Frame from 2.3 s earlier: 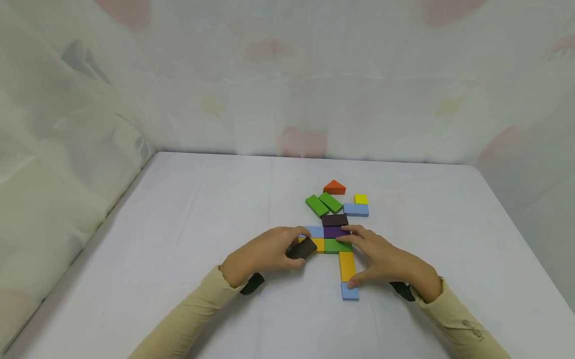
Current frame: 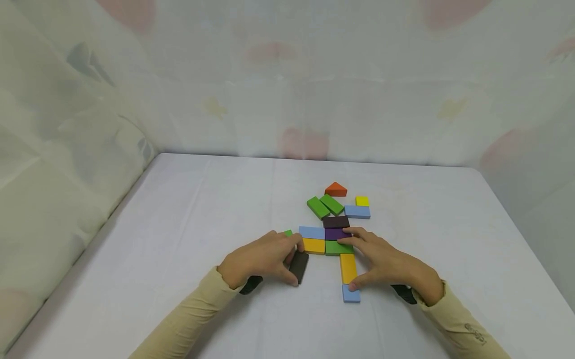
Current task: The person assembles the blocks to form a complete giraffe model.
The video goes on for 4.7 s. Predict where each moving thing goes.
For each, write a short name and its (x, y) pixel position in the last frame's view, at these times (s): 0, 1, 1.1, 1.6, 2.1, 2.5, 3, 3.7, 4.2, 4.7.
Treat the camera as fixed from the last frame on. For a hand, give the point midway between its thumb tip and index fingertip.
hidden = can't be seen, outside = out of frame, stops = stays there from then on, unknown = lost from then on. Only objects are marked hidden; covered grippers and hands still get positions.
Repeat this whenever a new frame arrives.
small green square block: hidden (275, 263) (275, 263) (275, 263) (275, 263) (276, 258) (280, 260) (297, 266) (302, 266) (306, 282)
left hand: (293, 270) (296, 248) (296, 250) (297, 253) (286, 252) (274, 262) (277, 267) (294, 270) (298, 270) (302, 289)

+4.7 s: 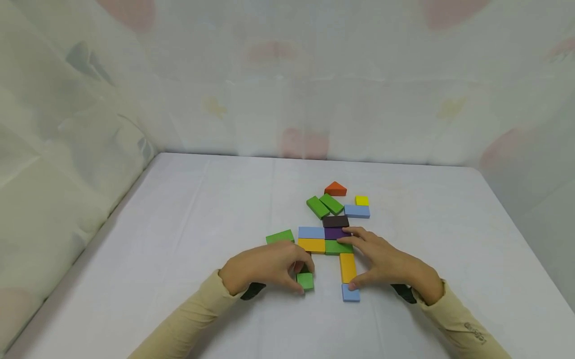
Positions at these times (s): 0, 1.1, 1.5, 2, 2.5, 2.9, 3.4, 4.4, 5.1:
left hand: (301, 288) (301, 297) (302, 297) (304, 263) stops

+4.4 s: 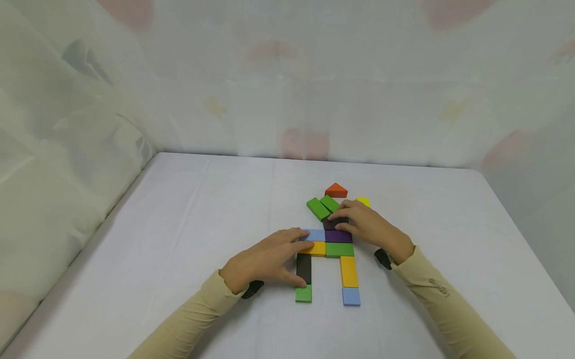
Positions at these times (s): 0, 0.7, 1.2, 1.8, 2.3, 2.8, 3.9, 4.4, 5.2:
dark brown rectangular block: (335, 223) (343, 219) (357, 221) (368, 234) (368, 234) (366, 236) (362, 235) stops
right hand: (328, 225) (336, 221) (352, 223) (361, 237) (355, 241) (356, 243) (353, 237) stops

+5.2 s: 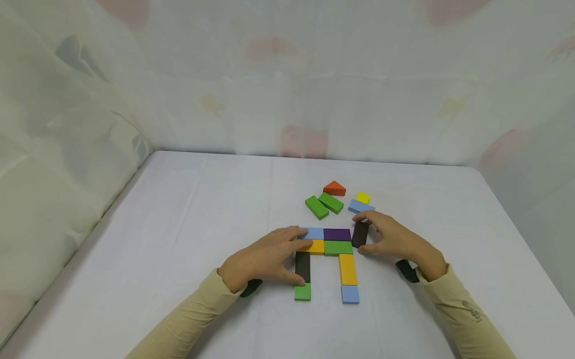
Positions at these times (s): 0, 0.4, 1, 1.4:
right hand: (351, 237) (352, 231) (355, 211) (352, 207)

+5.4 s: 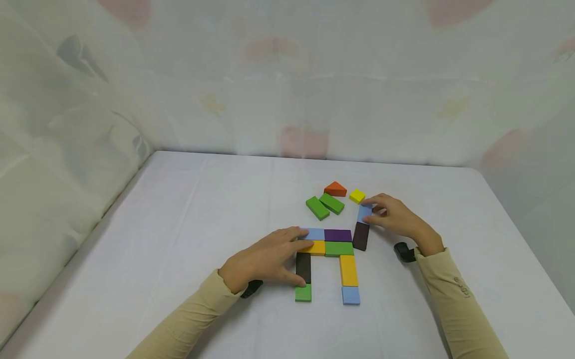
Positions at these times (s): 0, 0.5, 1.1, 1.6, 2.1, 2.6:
right hand: (358, 214) (358, 214) (352, 207) (335, 204) (324, 206) (325, 204)

